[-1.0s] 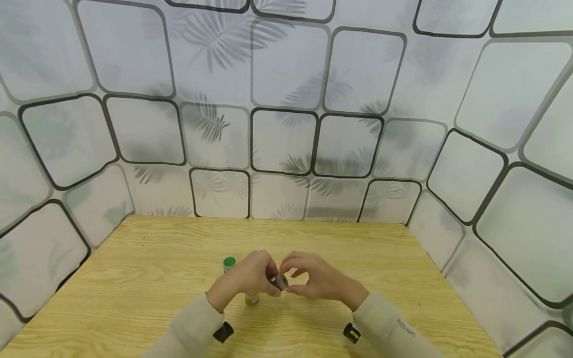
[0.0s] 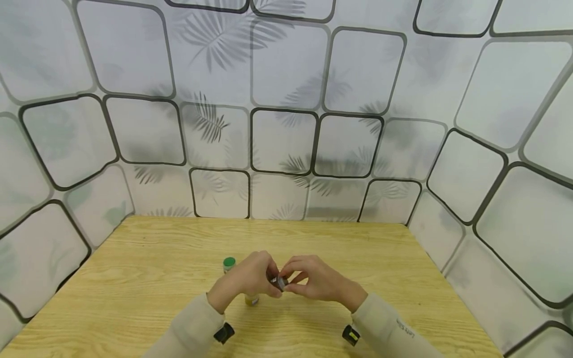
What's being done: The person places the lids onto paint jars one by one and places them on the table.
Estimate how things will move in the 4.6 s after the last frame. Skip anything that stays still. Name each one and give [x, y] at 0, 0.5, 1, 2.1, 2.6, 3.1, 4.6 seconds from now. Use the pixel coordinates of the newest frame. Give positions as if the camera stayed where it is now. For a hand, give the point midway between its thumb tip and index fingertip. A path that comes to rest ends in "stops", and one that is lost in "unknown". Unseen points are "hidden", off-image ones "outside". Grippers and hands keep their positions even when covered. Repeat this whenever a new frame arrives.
brown paint jar: [276, 282] [276, 283] [276, 282] [276, 282] [278, 280] [282, 268] [290, 268]
brown jar lid: [283, 283] [282, 284] [284, 284] [284, 284] [285, 282] [285, 266] [292, 265]
left hand: [281, 292] [281, 292] [281, 292] [282, 291] [284, 289] [284, 273] [288, 267]
right hand: [281, 285] [281, 283] [281, 284] [282, 285] [283, 284] [299, 265] [306, 270]

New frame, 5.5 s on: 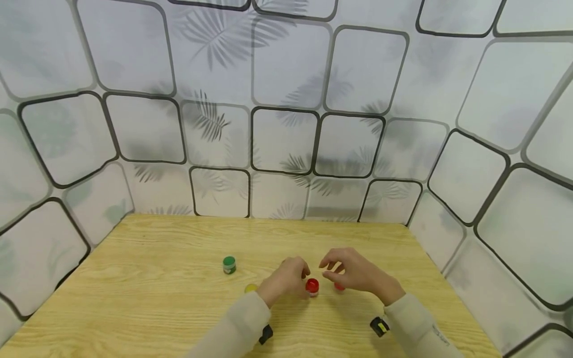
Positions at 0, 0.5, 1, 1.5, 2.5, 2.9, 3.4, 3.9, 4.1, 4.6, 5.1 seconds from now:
red paint jar: [312, 287] [313, 289] [310, 287] [306, 281] [298, 277] [297, 276] [296, 278] [296, 279] stops
red jar lid: [339, 287] [339, 287] [339, 287] [340, 284] [340, 285] [334, 274] [315, 270] [307, 277] [305, 278] stops
left hand: [311, 285] [313, 292] [311, 291] [306, 286] [299, 281] [299, 281] [298, 282] [299, 287] stops
right hand: [321, 271] [325, 273] [329, 275] [332, 282] [334, 288] [328, 278] [309, 276] [305, 280] [303, 281] stops

